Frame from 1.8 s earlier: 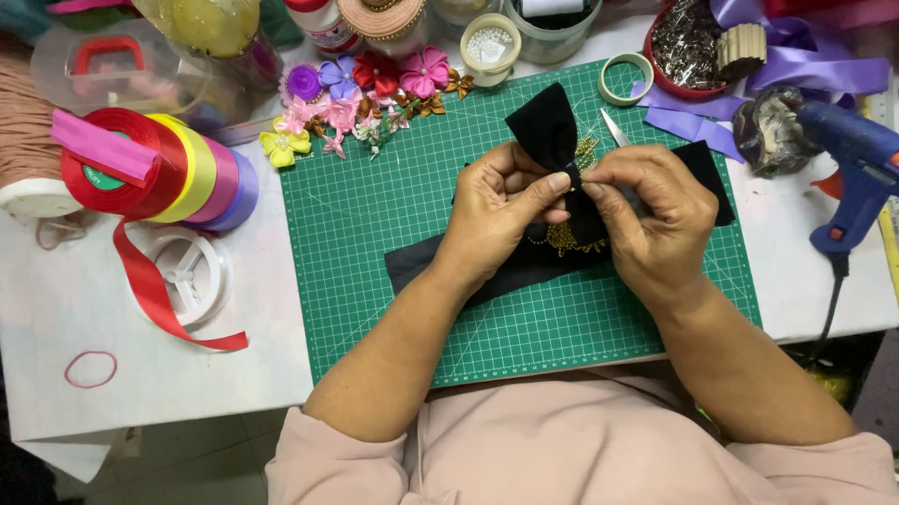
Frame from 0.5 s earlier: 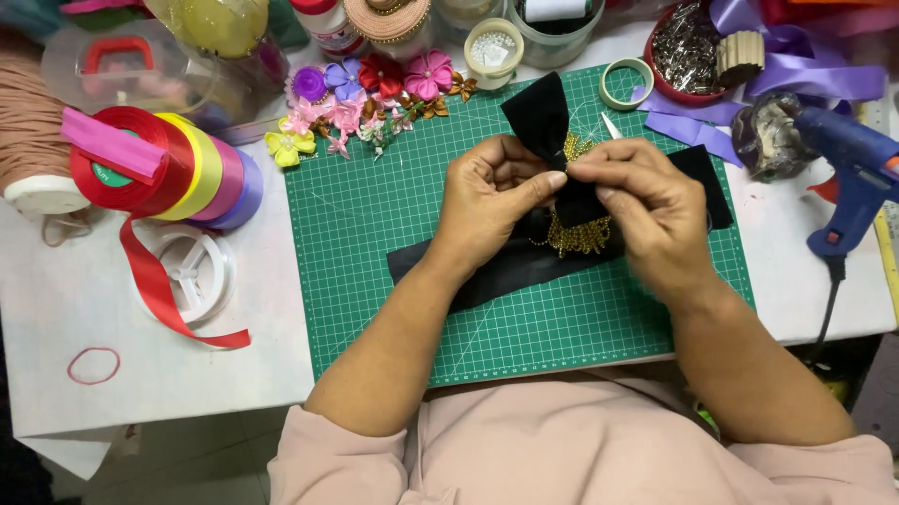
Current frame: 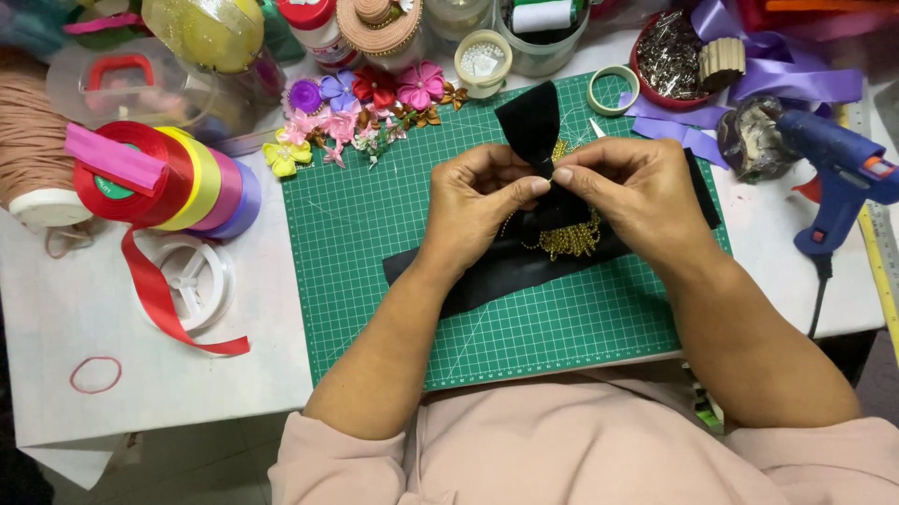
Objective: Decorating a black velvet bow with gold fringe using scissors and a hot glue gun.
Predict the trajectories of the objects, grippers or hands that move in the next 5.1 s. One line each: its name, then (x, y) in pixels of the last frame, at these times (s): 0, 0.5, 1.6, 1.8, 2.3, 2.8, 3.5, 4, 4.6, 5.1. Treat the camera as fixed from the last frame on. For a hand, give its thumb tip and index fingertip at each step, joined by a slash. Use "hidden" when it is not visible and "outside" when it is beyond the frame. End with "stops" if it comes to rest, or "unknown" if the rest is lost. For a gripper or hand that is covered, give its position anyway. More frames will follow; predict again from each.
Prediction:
black velvet bow: (546, 170) (555, 169) (542, 163) (543, 166) (561, 164) (557, 166) (553, 169) (557, 171) (472, 130) (498, 136)
bundle of gold bead string: (567, 217) (567, 217) (567, 217) (567, 217) (567, 217) (567, 217) (567, 217) (567, 217) (537, 211) (560, 194)
left hand: (549, 182)/(533, 160) (552, 177)/(538, 148) (547, 176)/(509, 113) (539, 173)/(504, 104) (571, 193)/(539, 119) (564, 193)/(537, 132) (568, 198)/(534, 131) (565, 200)/(539, 143) (468, 133)/(488, 104) (503, 146)/(497, 116)
right hand: (555, 175)/(553, 166) (567, 172)/(565, 165) (567, 162)/(550, 166) (576, 154)/(559, 139) (570, 166)/(581, 116) (565, 173)/(580, 133) (552, 180)/(572, 117) (567, 163)/(590, 124) (520, 205)/(513, 199) (561, 151)/(558, 141)

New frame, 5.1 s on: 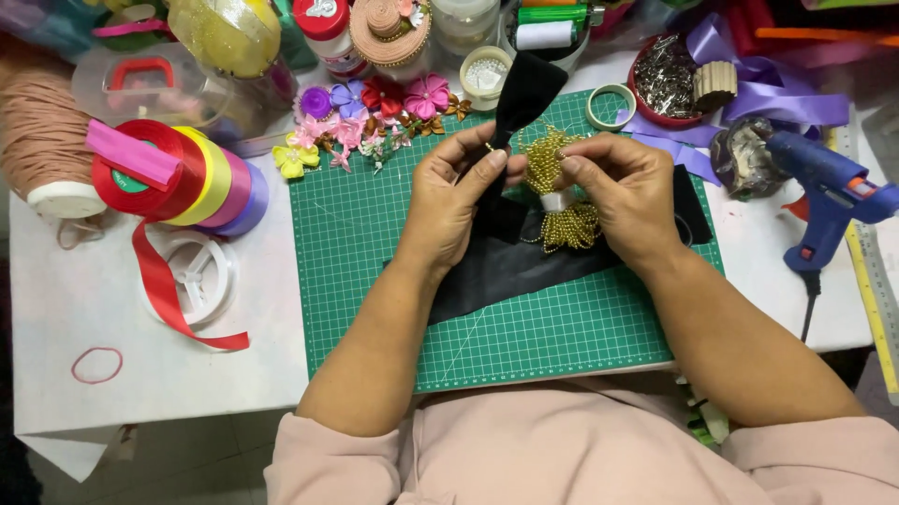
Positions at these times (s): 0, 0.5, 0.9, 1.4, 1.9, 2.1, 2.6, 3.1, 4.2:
black velvet bow: (499, 144) (537, 164) (539, 166) (528, 163) (548, 227) (538, 207) (535, 164) stops
bundle of gold bead string: (556, 201) (578, 204) (582, 207) (585, 207) (610, 217) (600, 220) (591, 223) (589, 223) (580, 215)
left hand: (503, 154)/(498, 125) (552, 185)/(530, 144) (555, 186)/(538, 147) (537, 177)/(526, 142) (533, 233)/(538, 182) (535, 214)/(507, 126) (537, 177)/(528, 159) (536, 180)/(530, 156) (529, 169)/(532, 157)
right hand: (559, 161)/(556, 151) (561, 158)/(564, 156) (555, 167)/(563, 166) (563, 160)/(568, 162) (566, 201)/(567, 190) (557, 212)/(558, 202) (542, 173)/(552, 161) (546, 171)/(552, 164) (542, 169)/(544, 165)

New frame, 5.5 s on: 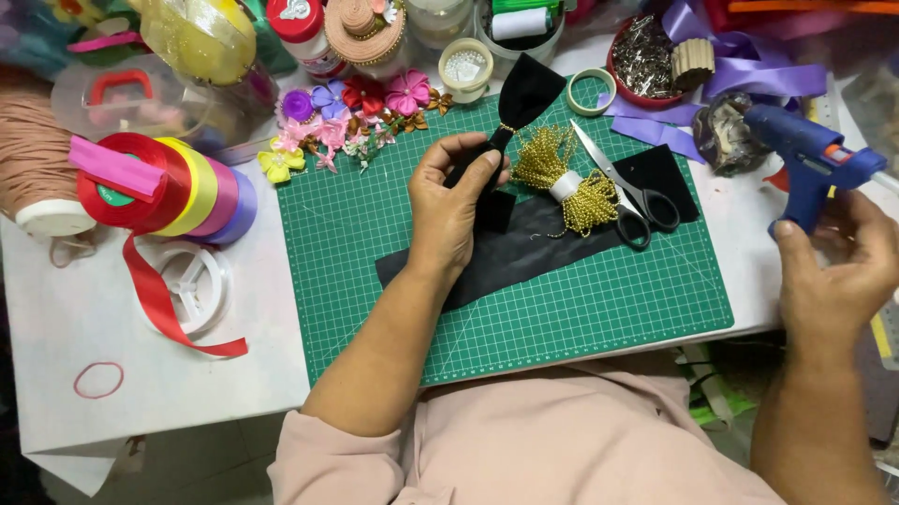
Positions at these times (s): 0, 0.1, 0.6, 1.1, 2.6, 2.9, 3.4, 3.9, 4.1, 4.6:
black velvet bow: (499, 140) (498, 140) (506, 142) (515, 143) stops
blue hot glue gun: (812, 157) (810, 155) (731, 191) (616, 218) stops
left hand: (496, 154)/(486, 140) (493, 154)/(485, 140) (498, 157)/(483, 148) (508, 162)/(492, 152) (513, 166)/(499, 154) (510, 165)/(498, 153) (513, 164)/(498, 152) (509, 162)/(498, 151) stops
right hand: (785, 224)/(840, 191) (772, 199)/(808, 180) (710, 208)/(722, 183) (598, 236)/(614, 218) stops

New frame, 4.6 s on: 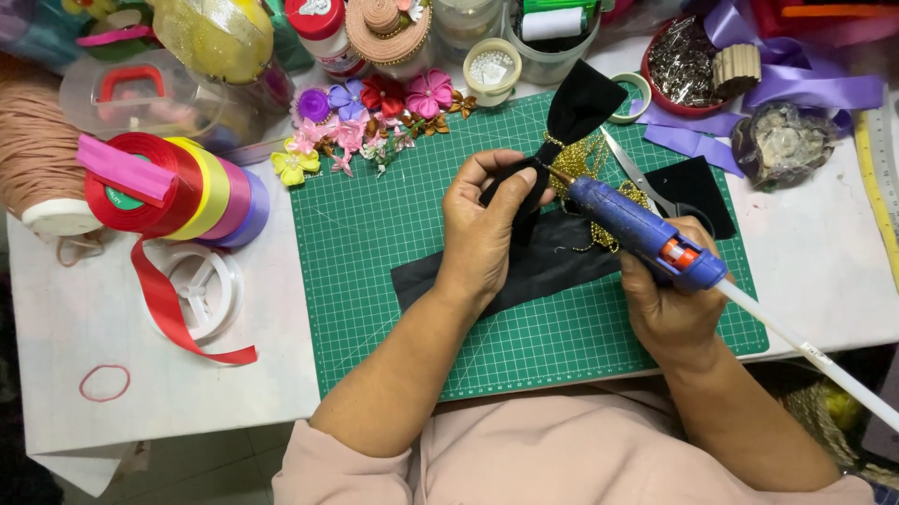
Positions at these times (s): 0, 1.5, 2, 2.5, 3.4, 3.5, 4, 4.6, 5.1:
black velvet bow: (546, 153) (499, 130) (479, 122) (484, 121) (522, 147) stops
bundle of gold bead string: (591, 180) (591, 180) (568, 177) (581, 211) (552, 194) stops
blue hot glue gun: (649, 236) (861, 166) stops
left hand: (531, 174)/(523, 160) (487, 152)/(479, 142) (471, 147)/(459, 136) (484, 146)/(470, 133) (520, 170)/(502, 156) stops
right hand: (626, 255)/(650, 241) (824, 196)/(886, 170) (555, 186)/(544, 182) (559, 159)/(548, 158) (551, 162)/(542, 182) (550, 160)/(544, 179) stops

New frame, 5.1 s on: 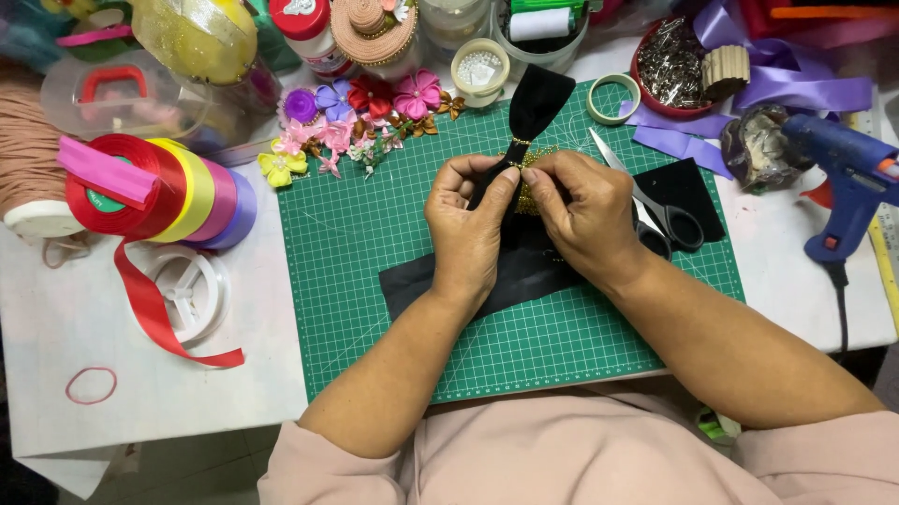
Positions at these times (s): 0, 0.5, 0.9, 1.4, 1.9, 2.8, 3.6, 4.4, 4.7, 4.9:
black velvet bow: (515, 153) (517, 155) (519, 155) (520, 155) (521, 158) (524, 158) (542, 192) (544, 261) stops
bundle of gold bead string: (534, 196) (534, 197) (537, 197) (538, 197) (538, 197) (547, 205) (561, 216) (527, 197) stops
left hand: (513, 170)/(494, 163) (516, 172)/(497, 154) (519, 173)/(502, 157) (523, 174)/(508, 147) (528, 174)/(513, 150) (511, 166)/(503, 153) (526, 195)/(525, 183) (533, 260)/(537, 245) stops
right hand: (531, 162)/(528, 179) (530, 160)/(526, 172) (533, 159)/(527, 173) (530, 161)/(527, 175) (531, 164)/(528, 178) (534, 172)/(528, 170) (530, 214)/(547, 206) (536, 241)/(539, 245) (537, 240)/(537, 230) (538, 244)/(540, 230)

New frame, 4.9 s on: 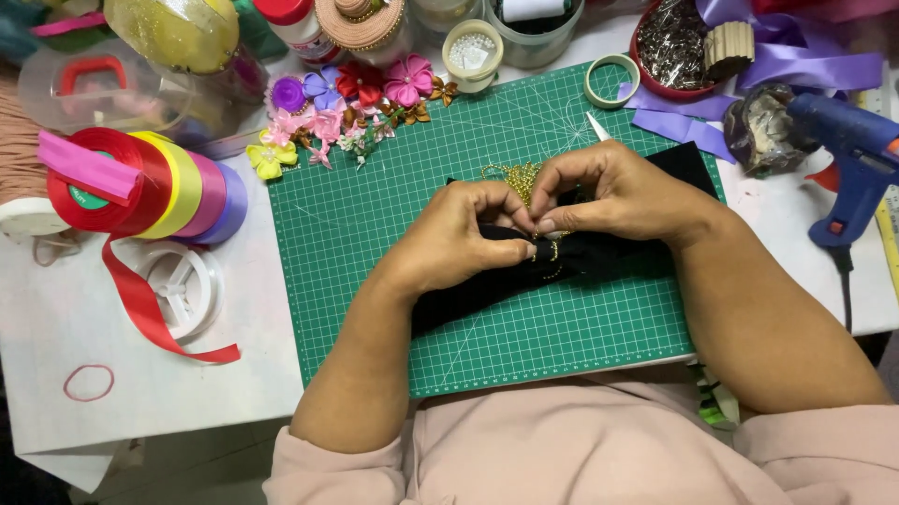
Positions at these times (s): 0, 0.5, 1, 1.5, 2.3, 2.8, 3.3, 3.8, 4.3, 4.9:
black velvet bow: (544, 248) (540, 237) (532, 227) (538, 201) (531, 169) (526, 174) (526, 177) (524, 178) (501, 173) (502, 175)
bundle of gold bead string: (523, 185) (539, 206) (538, 217) (538, 217) (538, 217) (564, 202) (558, 201) (549, 196) (551, 180) (551, 180)
black-handled scissors: (601, 132) (601, 132) (601, 132) (601, 132) (601, 132) (601, 132) (601, 132) (601, 132) (643, 189) (684, 217)
long black fabric strip: (513, 279) (513, 279) (513, 279) (513, 279) (513, 279) (513, 279) (513, 279) (513, 279) (513, 279) (547, 248)
left hand: (525, 253)/(535, 232) (524, 242)/(534, 202) (518, 228)/(521, 189) (527, 208)/(519, 149) (529, 167)/(494, 110) (522, 173)/(481, 108) (524, 179)/(478, 107) (522, 179)/(480, 109) (498, 168)/(469, 121) (498, 165)/(470, 126)
right hand: (533, 234)/(535, 219) (530, 226)/(529, 216) (519, 231)/(503, 210) (532, 204)/(531, 162) (539, 163)/(553, 130) (539, 165)/(553, 143) (540, 168)/(563, 154) (540, 169)/(562, 154) (672, 206)/(670, 196) (707, 250)/(734, 233)

